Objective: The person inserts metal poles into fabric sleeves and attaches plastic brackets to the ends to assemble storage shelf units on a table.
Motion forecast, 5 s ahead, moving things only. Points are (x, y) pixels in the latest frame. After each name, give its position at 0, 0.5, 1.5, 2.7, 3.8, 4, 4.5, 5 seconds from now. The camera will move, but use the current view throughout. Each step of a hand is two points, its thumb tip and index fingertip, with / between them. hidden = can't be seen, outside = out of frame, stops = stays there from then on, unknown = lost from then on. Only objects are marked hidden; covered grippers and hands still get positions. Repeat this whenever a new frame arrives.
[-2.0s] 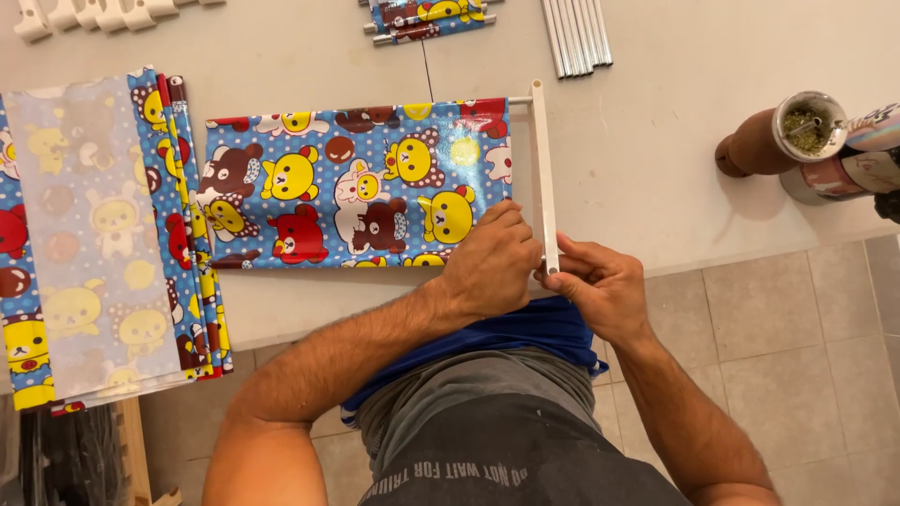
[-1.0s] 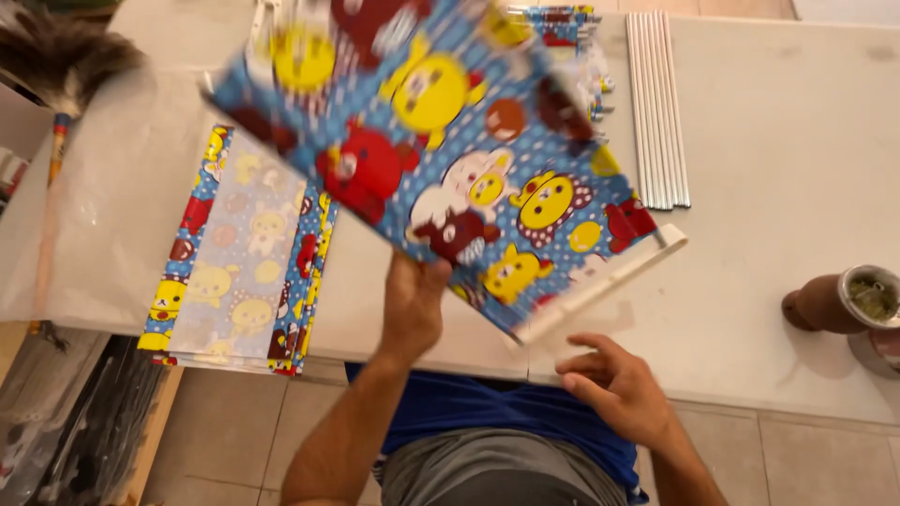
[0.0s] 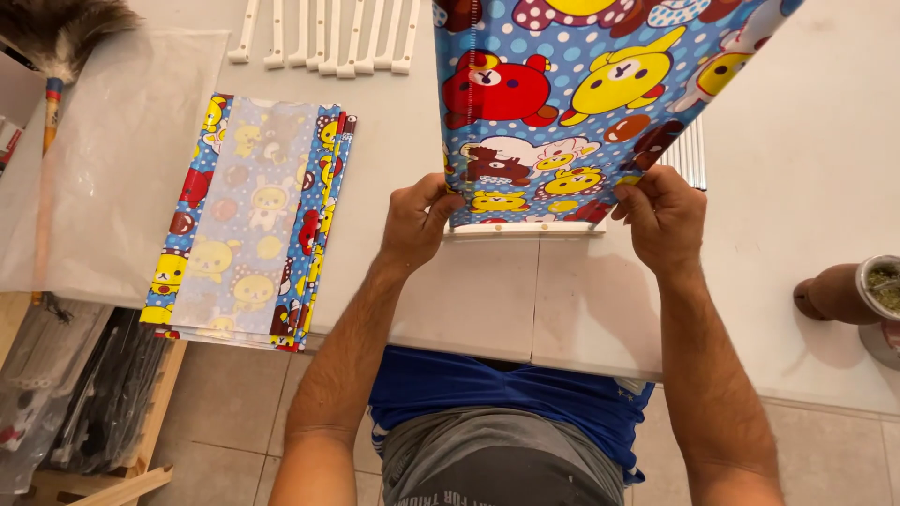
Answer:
blue cartoon fabric panel with poles: (562, 105) (564, 108) (547, 244) (514, 232) (514, 232) (514, 232) (514, 232) (493, 257)
white plastic bracket: (523, 229) (526, 230) (381, 270) (374, 214) stops
white plastic bracket: (412, 28) (412, 28) (412, 28) outside (701, 281) (707, 315) (758, 317) (735, 309)
left hand: (463, 195)/(466, 192) (466, 198)/(469, 194) (491, 156)/(493, 162) (421, 53)/(401, 55) (590, 350)/(570, 337) (583, 369)/(563, 357) (628, 259)/(621, 249) (637, 223)/(632, 215)
right hand: (619, 184)/(625, 181) (617, 189)/(621, 185) (557, 294)/(521, 291) (680, 329)/(694, 326) (694, 285)/(677, 258) (737, 279)/(706, 260) (772, 275)/(775, 240) (725, 252)/(729, 218)

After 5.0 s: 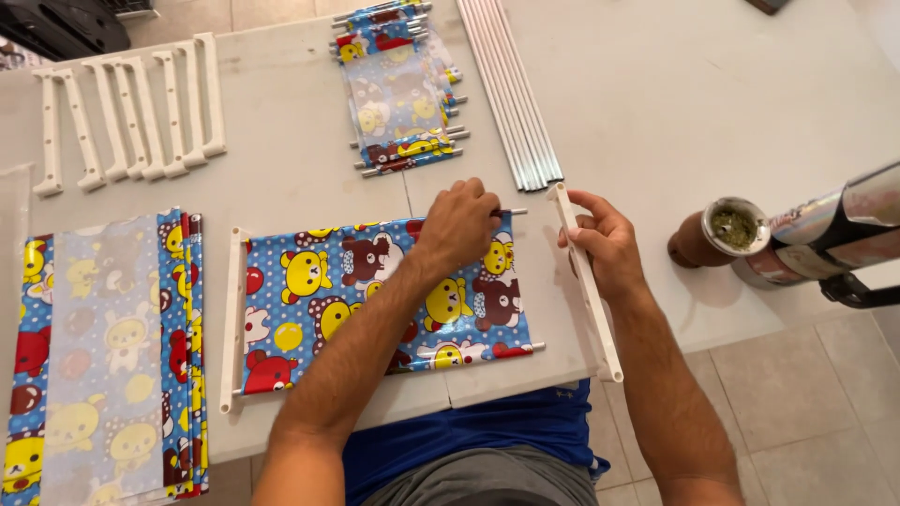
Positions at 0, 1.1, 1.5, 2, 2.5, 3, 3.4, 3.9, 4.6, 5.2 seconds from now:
blue cartoon fabric panel with poles: (380, 298) (377, 287) (379, 296) (379, 298) (382, 301) (380, 292) (374, 301) (367, 305) (363, 326) (371, 320)
white plastic bracket: (232, 320) (232, 320) (222, 335) (221, 338) (221, 341) (217, 342) (217, 342) (217, 342) (214, 395) (229, 388)
white plastic bracket: (586, 281) (569, 276) (564, 276) (559, 280) (559, 281) (539, 257) (529, 262) (529, 262) (517, 256) (522, 253)
left hand: (499, 220)/(493, 213) (513, 197)/(512, 199) (512, 197)/(513, 201) (505, 196)/(510, 200) (505, 199)/(511, 203) (495, 195)/(497, 190) (533, 340)/(532, 320) (527, 341)/(527, 330) (539, 336)/(531, 346) (546, 348)/(530, 357)
right hand: (572, 227)/(568, 194) (549, 213)/(545, 182) (546, 212)/(544, 182) (536, 212)/(534, 179) (534, 209)/(532, 177) (535, 294)/(558, 229) (543, 354)/(557, 303) (550, 348)/(569, 310) (547, 337)/(558, 318) (551, 337)/(565, 322)

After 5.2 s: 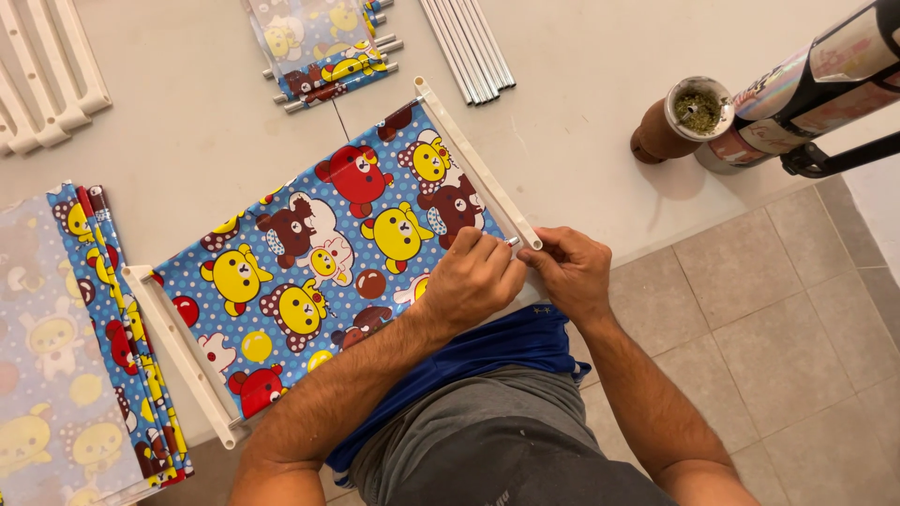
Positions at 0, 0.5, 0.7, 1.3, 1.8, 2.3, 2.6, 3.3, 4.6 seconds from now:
blue cartoon fabric panel with poles: (326, 260) (327, 260) (326, 259) (380, 364) (329, 280) (328, 252) (326, 245) (323, 261) (327, 273)
white plastic bracket: (181, 357) (182, 355) (181, 355) (168, 380) (156, 402) (172, 357) (168, 343) (164, 374) (180, 398)
white plastic bracket: (478, 164) (476, 165) (475, 164) (547, 237) (486, 145) (471, 159) (477, 155) (476, 166) (470, 167)
left hand: (516, 258)/(501, 270) (519, 253)/(504, 273) (523, 251)/(506, 272) (552, 279)/(538, 297) (535, 247)/(523, 255) (498, 227)/(493, 223) (503, 238)/(501, 228) (501, 242)/(495, 237) (507, 247)/(503, 232)
right hand: (519, 248)/(531, 229) (516, 247)/(529, 230) (514, 249)/(527, 233) (512, 231)/(517, 220) (519, 234)/(522, 228) (509, 234)/(519, 228) (513, 245)/(519, 232) (516, 236)/(517, 216) (515, 236)/(517, 229)

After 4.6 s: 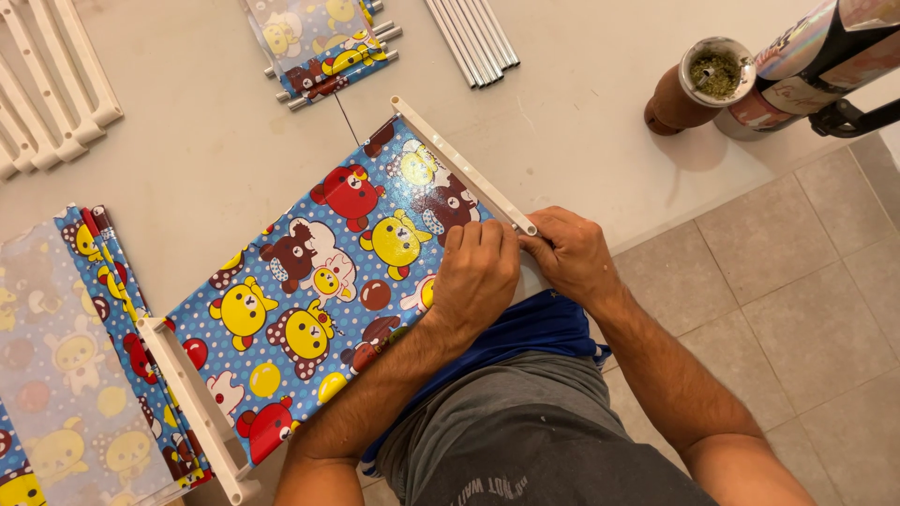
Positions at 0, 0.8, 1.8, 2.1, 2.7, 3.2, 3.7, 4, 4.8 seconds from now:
blue cartoon fabric panel with poles: (328, 281) (327, 254) (300, 286) (310, 263) (304, 249) (305, 266) (355, 257) (353, 274) (361, 270)
white plastic bracket: (191, 410) (181, 352) (113, 399) (132, 364) (125, 345) (145, 346) (207, 331) (194, 348) (205, 361)
white plastic bracket: (463, 166) (476, 160) (437, 194) (455, 174) (464, 166) (448, 195) (502, 186) (503, 210) (513, 219)
left hand: (505, 243)/(500, 228) (513, 236)/(502, 230) (69, 425)/(78, 370) (73, 414)/(101, 330) (84, 389)/(107, 314) (118, 359)/(118, 311) (63, 236)/(113, 199) (65, 246)/(134, 196) (160, 222)/(163, 205)
right hand: (514, 232)/(516, 225) (513, 236)/(519, 230) (487, 184)/(464, 149) (498, 174)/(463, 135) (507, 170)/(475, 124) (506, 191)/(478, 148) (488, 63)/(452, 57) (488, 74)/(433, 65) (437, 117)/(425, 104)

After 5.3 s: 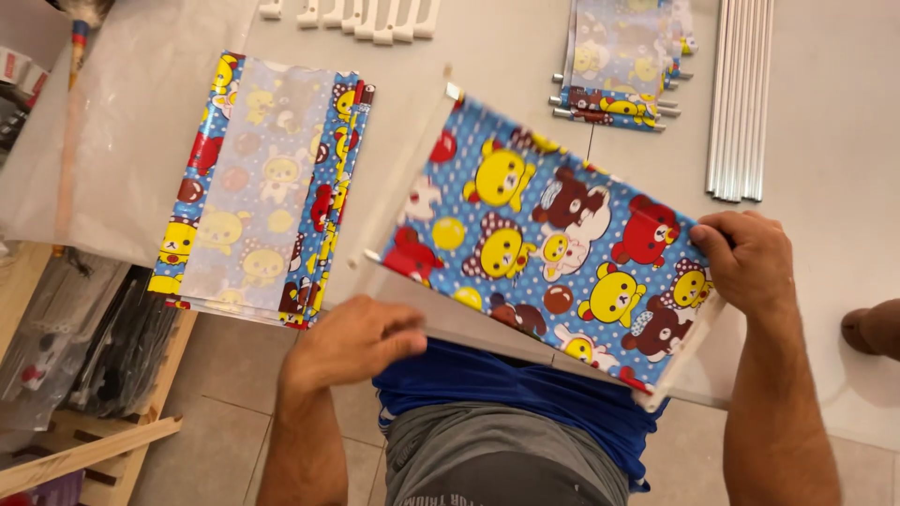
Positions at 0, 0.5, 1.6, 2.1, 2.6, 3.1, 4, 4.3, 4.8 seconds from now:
blue cartoon fabric panel with poles: (551, 253) (617, 91) (661, 117) (618, 45) (527, 121) (532, 130) (634, 20) (633, 104) (581, 38)
white plastic bracket: (398, 176) hidden outside outside outside outside (584, 210) (570, 213) (557, 208)
white plastic bracket: (692, 337) (596, 258) (582, 252) (415, 171) outside outside outside outside hidden
left hand: (424, 335)/(411, 333) (473, 20)/outside outside outside (861, 66)/(843, 28) (807, 60)/(825, 55) (521, 107)/(529, 84) (518, 162)/(530, 146) (483, 142)/(487, 137)
right hand: (697, 225)/(697, 231) (731, 149)/(799, 90) outside (891, 125)/outside (899, 221)/outside (867, 209)/outside (683, 178)/(716, 147) (652, 184)/(652, 178) (639, 195)/(658, 171)

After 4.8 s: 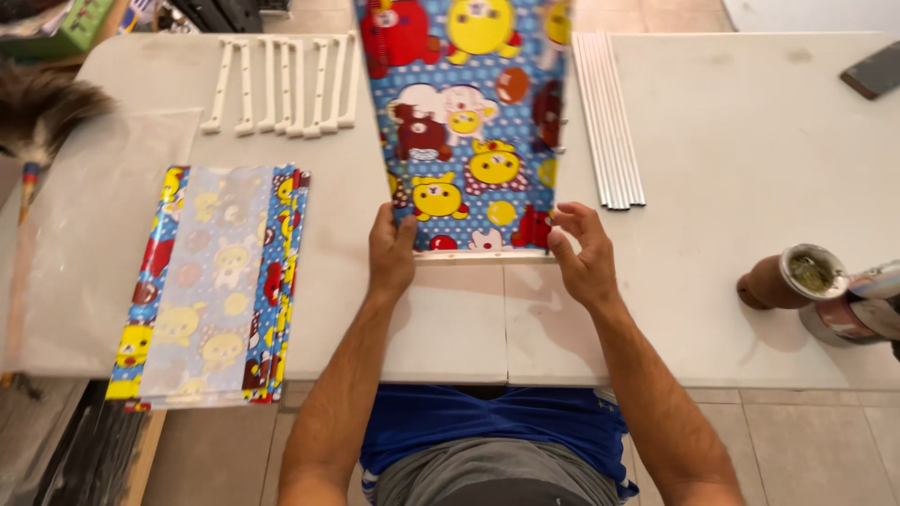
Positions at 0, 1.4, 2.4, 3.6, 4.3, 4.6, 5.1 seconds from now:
blue cartoon fabric panel with poles: (468, 124) (382, 95) (381, 90) (392, 121) stops
white plastic bracket: (485, 257) (397, 211) (398, 192) (391, 200) stops
white plastic bracket: hidden (401, 2) (393, 23) hidden hidden hidden hidden
stack of small fabric panels with rods: hidden (497, 93) (515, 100) (499, 120) stops
cartoon fabric sleeve with white backing: (208, 281) (208, 281) (208, 281) (191, 147) (417, 334) (410, 336) (426, 340)
silver metal pole: hidden hidden hidden (647, 120) (647, 137) (682, 149) (539, 183)
left hand: (412, 215)/(415, 210) (338, 185)/(336, 164) (349, 180)/(347, 167) (235, 270)/(237, 273) (398, 398)/(396, 405) (401, 422)/(397, 398) (447, 296)/(442, 275)
right hand: (550, 234)/(561, 211) (502, 148)/(499, 128) (474, 117)/(482, 104) (581, 277)/(587, 263) (665, 196)/(683, 191) (691, 221)/(689, 207) (592, 269)/(589, 260)

